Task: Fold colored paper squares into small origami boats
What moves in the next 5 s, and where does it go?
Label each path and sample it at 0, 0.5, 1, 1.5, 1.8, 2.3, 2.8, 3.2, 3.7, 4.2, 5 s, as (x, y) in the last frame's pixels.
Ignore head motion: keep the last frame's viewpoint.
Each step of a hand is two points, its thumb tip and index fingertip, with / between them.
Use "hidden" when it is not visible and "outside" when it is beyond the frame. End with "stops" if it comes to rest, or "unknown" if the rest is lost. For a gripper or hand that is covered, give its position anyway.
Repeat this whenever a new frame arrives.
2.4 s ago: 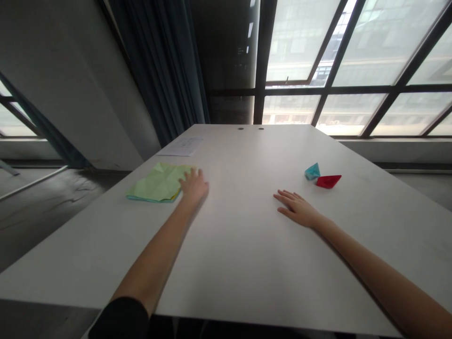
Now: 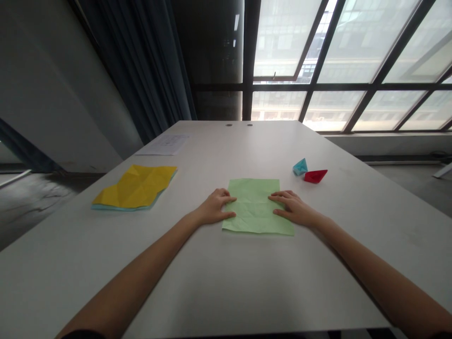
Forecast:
light green paper square: (255, 205) (256, 204) (260, 195) (261, 211) (253, 204) (260, 216) (258, 208) (264, 223) (258, 203) (258, 203) (259, 214)
left hand: (235, 215)/(237, 199) (236, 215)/(237, 201) (233, 185)/(230, 185) (245, 198)/(248, 201) (251, 201)/(251, 200) (243, 201)/(247, 199) (248, 200)/(248, 195) (256, 209)/(255, 204) (246, 197)/(244, 202) (244, 200)/(242, 197) (246, 200)/(246, 202)
right hand: (275, 212)/(268, 198) (275, 209)/(270, 201) (284, 194)/(284, 178) (281, 198)/(278, 190) (273, 199)/(265, 198) (273, 202)/(269, 199) (268, 210)/(269, 187) (269, 211)/(264, 200) (269, 206)/(269, 205) (277, 204)/(272, 197) (278, 206)/(273, 204)

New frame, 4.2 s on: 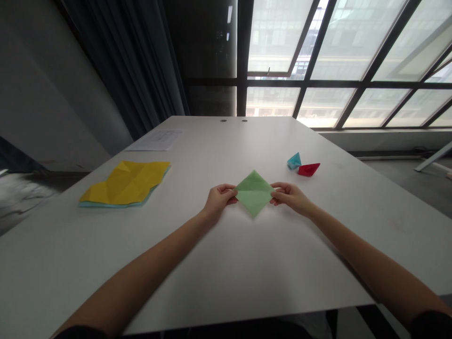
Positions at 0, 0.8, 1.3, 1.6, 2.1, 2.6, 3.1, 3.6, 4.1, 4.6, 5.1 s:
light green paper square: (254, 194) (254, 205) (251, 195) (250, 198) (247, 204) (252, 199) (254, 198) (259, 205) (255, 197) (254, 200) (247, 205)
left hand: (239, 192)/(238, 189) (241, 191)/(242, 193) (247, 192)/(246, 201) (246, 198)/(247, 203) (243, 198)/(247, 196) (249, 196)/(251, 199) (248, 197)/(252, 195) (255, 203)/(253, 204) (252, 197)/(248, 199) (251, 198)/(247, 201) (246, 191)/(241, 200)
right hand: (272, 194)/(267, 189) (273, 197)/(268, 195) (258, 197)/(251, 198) (258, 200)/(256, 201) (263, 200)/(257, 198) (266, 197)/(259, 193) (262, 197)/(256, 191) (261, 198)/(258, 202) (261, 199)/(259, 202) (261, 201)/(258, 203) (255, 211)/(252, 199)

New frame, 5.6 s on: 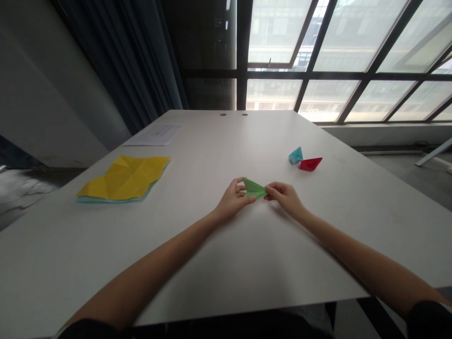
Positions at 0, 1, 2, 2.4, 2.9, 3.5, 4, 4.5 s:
light green paper square: (254, 189) (252, 178) (260, 185) (263, 185) (264, 181) (256, 193) (261, 193) (252, 192)
left hand: (258, 198)/(247, 180) (240, 182)/(242, 187) (260, 205)/(255, 189) (249, 182)/(245, 182) (242, 180)/(242, 184) (225, 174)/(226, 177) (243, 180)/(242, 180) (235, 198)/(239, 178)
right hand: (265, 187)/(264, 191) (269, 185)/(268, 183) (268, 188)/(263, 184) (276, 183)/(273, 184) (279, 184)/(276, 181) (280, 176)/(281, 178) (282, 176)/(281, 176) (270, 195)/(272, 172)

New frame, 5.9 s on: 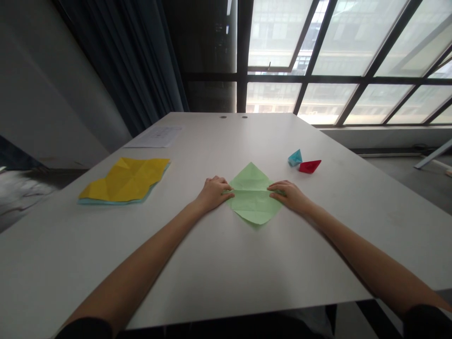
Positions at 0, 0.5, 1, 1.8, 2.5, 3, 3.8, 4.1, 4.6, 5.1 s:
light green paper square: (252, 193) (254, 196) (253, 191) (251, 185) (253, 179) (252, 200) (252, 207) (250, 203) (246, 202) (249, 198)
left hand: (234, 195)/(232, 192) (230, 177)/(228, 177) (229, 185)/(229, 179) (225, 179)/(224, 172) (225, 172)/(224, 170) (223, 181)/(224, 181) (254, 225)/(249, 189) (240, 204)/(241, 187) (224, 215)/(226, 183) (254, 224)/(255, 210)
right hand: (271, 195)/(267, 190) (276, 187)/(273, 186) (284, 182)/(280, 178) (288, 179)/(284, 175) (288, 177)/(288, 174) (278, 183)/(277, 181) (259, 223)/(252, 195) (264, 218)/(256, 193) unknown

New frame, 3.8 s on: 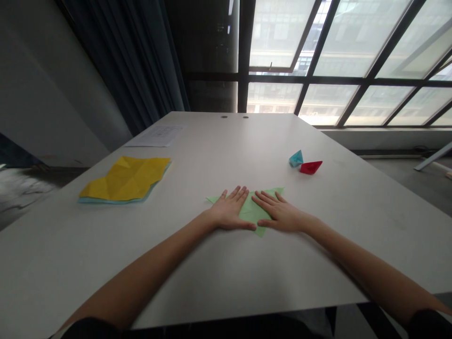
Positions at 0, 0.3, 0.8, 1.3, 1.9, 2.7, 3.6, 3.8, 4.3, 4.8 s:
light green paper square: (252, 208) (250, 204) (246, 204) (249, 200) (250, 198) (254, 193) (254, 203) (254, 204) (254, 210) (253, 210)
left hand: (254, 227)/(249, 191) (241, 205)/(241, 188) (224, 216)/(226, 184) (255, 226)/(256, 212) (232, 176)/(232, 176) (222, 192)/(221, 192) (229, 192)/(222, 189) (232, 197)/(241, 192) (257, 214)/(253, 194) (238, 223)/(232, 188)

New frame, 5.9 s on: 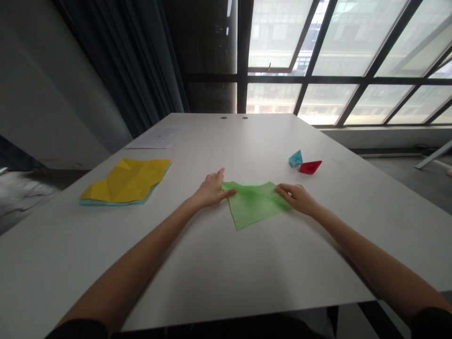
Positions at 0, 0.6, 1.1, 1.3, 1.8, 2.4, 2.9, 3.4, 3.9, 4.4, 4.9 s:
light green paper square: (255, 202) (255, 184) (256, 184) (255, 186) (253, 192) (252, 204) (253, 203) (253, 206) stops
left hand: (236, 190)/(225, 170) (235, 184)/(233, 183) (234, 180)/(227, 165) (234, 179)/(224, 161) (227, 177)/(232, 169) (243, 198)/(243, 198) (245, 202)/(245, 203) (245, 200)/(245, 202) (246, 198)/(248, 199) (249, 199)/(250, 201) (247, 196)/(247, 197)
right hand: (277, 189)/(278, 197) (284, 179)/(283, 185) (282, 182)/(277, 177) (278, 187)/(274, 180) (277, 188)/(273, 183) (269, 197)/(265, 193) (266, 200)/(264, 197) (263, 201)/(261, 202) (263, 200)/(260, 201) (265, 200)/(261, 201) (266, 197)/(263, 198)

